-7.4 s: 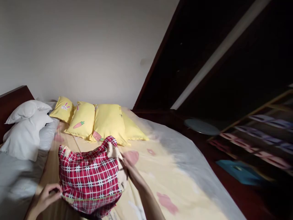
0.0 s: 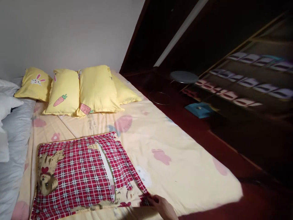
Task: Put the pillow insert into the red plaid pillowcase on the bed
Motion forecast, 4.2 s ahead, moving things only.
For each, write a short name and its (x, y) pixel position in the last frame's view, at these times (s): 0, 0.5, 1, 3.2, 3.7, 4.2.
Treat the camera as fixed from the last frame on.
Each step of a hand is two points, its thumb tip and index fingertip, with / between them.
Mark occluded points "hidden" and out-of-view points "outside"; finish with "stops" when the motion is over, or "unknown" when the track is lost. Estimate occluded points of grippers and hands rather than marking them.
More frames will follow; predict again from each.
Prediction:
red plaid pillowcase with insert: (85, 174) (86, 176) (85, 176) hidden hidden (82, 180)
right hand: (146, 194)/(148, 201) (90, 176)/(88, 164) (89, 176)/(89, 163) unknown

